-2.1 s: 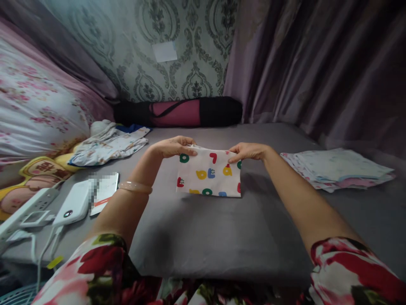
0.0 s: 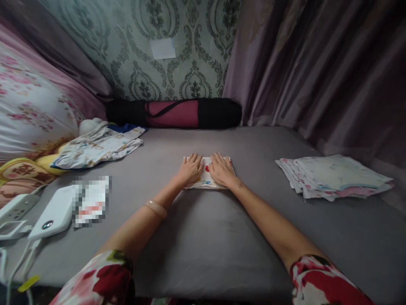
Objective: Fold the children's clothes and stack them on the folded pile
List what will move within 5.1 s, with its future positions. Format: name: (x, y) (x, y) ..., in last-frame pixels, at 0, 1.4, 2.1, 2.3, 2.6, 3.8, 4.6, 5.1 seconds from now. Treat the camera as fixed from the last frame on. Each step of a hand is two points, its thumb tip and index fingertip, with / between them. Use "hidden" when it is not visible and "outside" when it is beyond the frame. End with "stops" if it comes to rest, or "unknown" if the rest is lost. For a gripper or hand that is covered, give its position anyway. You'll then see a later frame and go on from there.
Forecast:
white garment with colorful letters: (208, 173) (207, 171) (207, 170) (207, 169) (207, 169) (209, 171) (214, 172) (249, 166)
left hand: (204, 164)/(202, 157) (206, 173)/(203, 164) (205, 164)/(205, 158) (204, 164)/(204, 159) (202, 165)/(199, 158) (184, 172)/(180, 176) (191, 169)/(184, 170) (214, 155)/(204, 157)
right hand: (210, 165)/(211, 156) (208, 171)/(211, 161) (207, 164)/(207, 157) (209, 165)/(209, 157) (214, 166)/(217, 158) (231, 169)/(234, 172) (228, 169)/(232, 174) (249, 169)/(251, 171)

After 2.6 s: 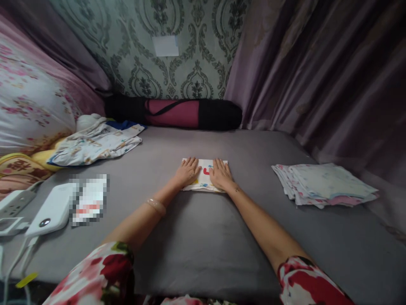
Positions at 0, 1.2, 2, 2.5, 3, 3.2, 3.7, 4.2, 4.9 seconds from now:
white garment with colorful letters: (205, 175) (207, 177) (211, 178) (246, 177) (365, 177) (362, 176) (361, 178) (353, 181) (352, 182)
left hand: (200, 168)/(197, 161) (182, 174)/(178, 177) (189, 171)/(182, 172) (213, 161)/(203, 162) (296, 163)/(295, 164) (312, 169)/(312, 172) (309, 176)/(312, 178) (310, 179)/(312, 184) (309, 183)/(311, 186)
right hand: (212, 169)/(215, 161) (228, 173)/(230, 175) (225, 173)/(229, 178) (245, 174)/(247, 177) (358, 173)/(349, 170) (370, 172)/(365, 167) (380, 171)/(372, 168) (362, 174)/(356, 171) (332, 170)/(335, 168)

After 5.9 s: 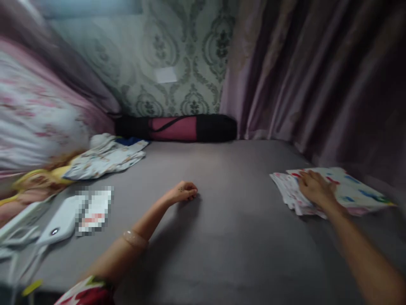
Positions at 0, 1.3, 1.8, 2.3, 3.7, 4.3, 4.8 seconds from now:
white lion-print long-sleeve shirt: (108, 159) (108, 159) hidden hidden (200, 192) (204, 189) (208, 190)

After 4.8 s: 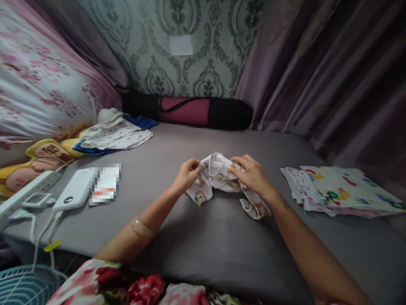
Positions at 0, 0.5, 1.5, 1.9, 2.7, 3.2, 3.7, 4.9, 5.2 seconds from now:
white lion-print long-sleeve shirt: (221, 178) (218, 172) (206, 120) (210, 124) (216, 131) (223, 123) (224, 116) (192, 212) (202, 204)
left hand: (204, 167)/(202, 168) (192, 148)/(190, 148) (177, 76)/(170, 73) (182, 75)/(174, 68) (197, 88)/(190, 82) (198, 84)/(194, 84) (197, 76)/(195, 84) unknown
right hand: (229, 168)/(229, 160) (243, 160)/(239, 154) (249, 77)/(252, 86) (250, 86)/(254, 94) (255, 87)/(259, 96) (260, 85)/(257, 99) (260, 79)/(259, 89) (275, 125)/(268, 123) (226, 159)/(226, 160)

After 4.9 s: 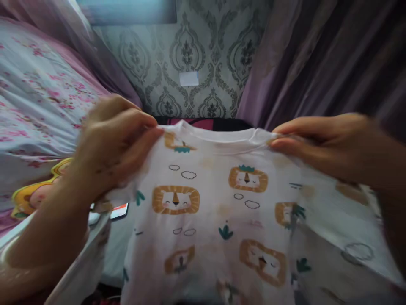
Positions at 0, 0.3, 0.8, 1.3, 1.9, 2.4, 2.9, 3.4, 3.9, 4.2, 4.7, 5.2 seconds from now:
white lion-print long-sleeve shirt: (213, 220) (212, 221) (212, 208) (212, 192) (211, 193) (211, 189) (208, 186) stops
right hand: (275, 147)/(269, 144) (233, 173)/(232, 175) (229, 171)/(229, 171) (226, 160)/(227, 161) (223, 157)/(224, 159) (244, 159)/(242, 162) (250, 192)/(254, 190) (276, 166)/(271, 165) (283, 180)/(276, 177) (279, 176)/(276, 176) (274, 177)/(275, 175) (279, 171)/(277, 170)

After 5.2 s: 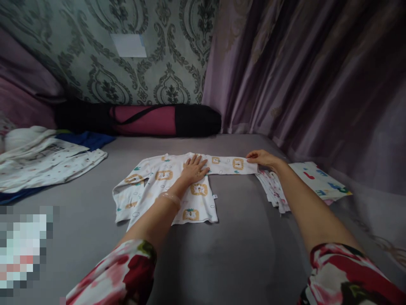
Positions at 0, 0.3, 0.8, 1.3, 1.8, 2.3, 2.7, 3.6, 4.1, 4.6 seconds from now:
white lion-print long-sleeve shirt: (176, 187) (177, 188) (177, 188) (176, 188) (182, 187) (181, 186) (179, 186) (183, 184) stops
left hand: (208, 169)/(207, 161) (208, 169)/(207, 161) (204, 170)/(205, 159) (208, 170)/(206, 161) (208, 171)/(205, 162) (109, 187)/(106, 188) (127, 194)/(119, 203) (87, 188)/(97, 181) (89, 179)/(80, 180) (83, 173)/(83, 173)
right hand: (248, 160)/(246, 159) (251, 161)/(248, 161) (198, 163)/(201, 157) (225, 165)/(229, 160) (229, 165)/(236, 160) (216, 157)/(217, 154) (157, 164)/(152, 161) (151, 167)/(152, 161) (151, 167)/(151, 161) (148, 169)/(149, 160)

